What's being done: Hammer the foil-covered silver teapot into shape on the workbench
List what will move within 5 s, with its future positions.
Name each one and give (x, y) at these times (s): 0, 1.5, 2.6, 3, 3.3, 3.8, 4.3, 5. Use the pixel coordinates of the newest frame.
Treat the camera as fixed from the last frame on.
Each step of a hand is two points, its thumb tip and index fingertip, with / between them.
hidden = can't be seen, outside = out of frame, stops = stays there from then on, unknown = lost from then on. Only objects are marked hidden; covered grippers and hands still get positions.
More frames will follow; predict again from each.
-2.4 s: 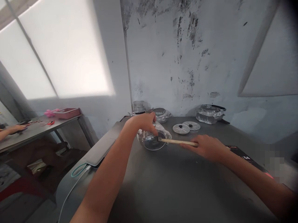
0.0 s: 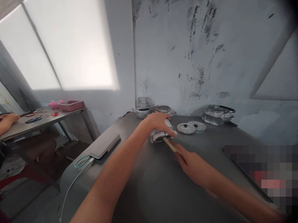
wooden-handled hammer: hidden (178, 155) (177, 154) (177, 154) (179, 153) (179, 153) (180, 153) (175, 166)

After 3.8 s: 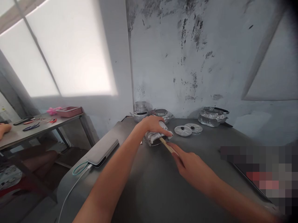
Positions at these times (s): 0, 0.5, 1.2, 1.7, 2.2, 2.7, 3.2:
foil-covered silver teapot: (156, 134) (156, 133) (156, 134) (155, 134) (155, 133) (154, 133) (140, 129)
wooden-handled hammer: (176, 156) (177, 155) (173, 169) (174, 167) (174, 166) (177, 164) (175, 140)
left hand: (172, 136)/(165, 122) (171, 135)/(165, 122) (170, 135)/(165, 122) (169, 135)/(166, 122) (170, 136)/(166, 122) (165, 134)/(164, 122) (141, 125)/(143, 116)
right hand: (175, 154)/(167, 146) (175, 154)/(174, 159) (166, 160)/(169, 170) (167, 159)/(169, 168) (167, 156)/(168, 167) (169, 157)/(171, 165) (176, 148)/(176, 145)

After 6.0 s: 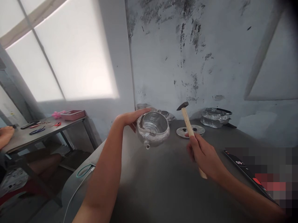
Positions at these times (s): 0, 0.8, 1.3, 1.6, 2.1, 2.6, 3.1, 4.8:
foil-covered silver teapot: (153, 128) (151, 123) (165, 119) (175, 119) (178, 119) (176, 120) (171, 121) (168, 127)
wooden-handled hammer: (191, 135) (190, 136) (190, 137) (193, 144) (195, 148) (194, 146) (191, 143) (191, 144)
left hand: (151, 110)/(152, 114) (154, 124)/(148, 103) (157, 134)/(166, 102) (161, 137)/(175, 97) (164, 138)/(180, 99) (164, 137)/(177, 100) (163, 133)/(165, 102) (162, 118)/(162, 117)
right hand: (191, 136)/(186, 141) (189, 137)/(183, 140) (189, 138)/(183, 142) (188, 138)/(190, 150) (189, 140)/(190, 151) (187, 140)/(190, 151) (186, 140)/(186, 150) (185, 142)/(186, 152)

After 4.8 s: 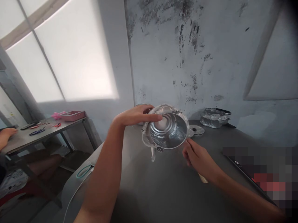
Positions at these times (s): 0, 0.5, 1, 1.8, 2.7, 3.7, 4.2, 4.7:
foil-covered silver teapot: (166, 128) (173, 127) (159, 130) (150, 131) (148, 136) stops
wooden-handled hammer: (190, 144) (201, 175) (194, 134) (174, 154) (174, 156) (167, 156) (165, 154) (164, 155)
left hand: (160, 118)/(161, 118) (156, 119)/(170, 110) unknown
right hand: (184, 142)/(185, 152) (186, 147)/(187, 155) (194, 135)/(185, 135) (174, 154)/(181, 166) (175, 159)/(171, 159) (169, 158)/(160, 149) stops

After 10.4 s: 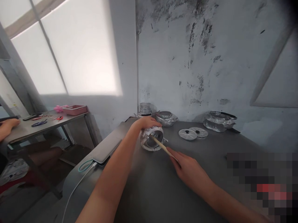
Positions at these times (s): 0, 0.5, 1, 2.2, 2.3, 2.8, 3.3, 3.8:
foil-covered silver teapot: (152, 138) (148, 137) (147, 135) (154, 133) stops
wooden-handled hammer: (170, 154) (175, 145) (179, 137) (190, 129) (190, 129) (190, 128) (189, 129) (193, 131)
left hand: (159, 127)/(159, 127) (154, 126)/(153, 123) (151, 124)/(149, 122) (159, 122)/(154, 116) (159, 123)/(155, 117) (159, 127)/(158, 116) stops
right hand: (172, 158)/(164, 149) (186, 153)/(177, 142) (191, 147)/(186, 136) (197, 139)/(195, 133) (197, 139)/(195, 133) (197, 140)/(194, 133) (196, 139)/(193, 135) (196, 138)/(198, 146)

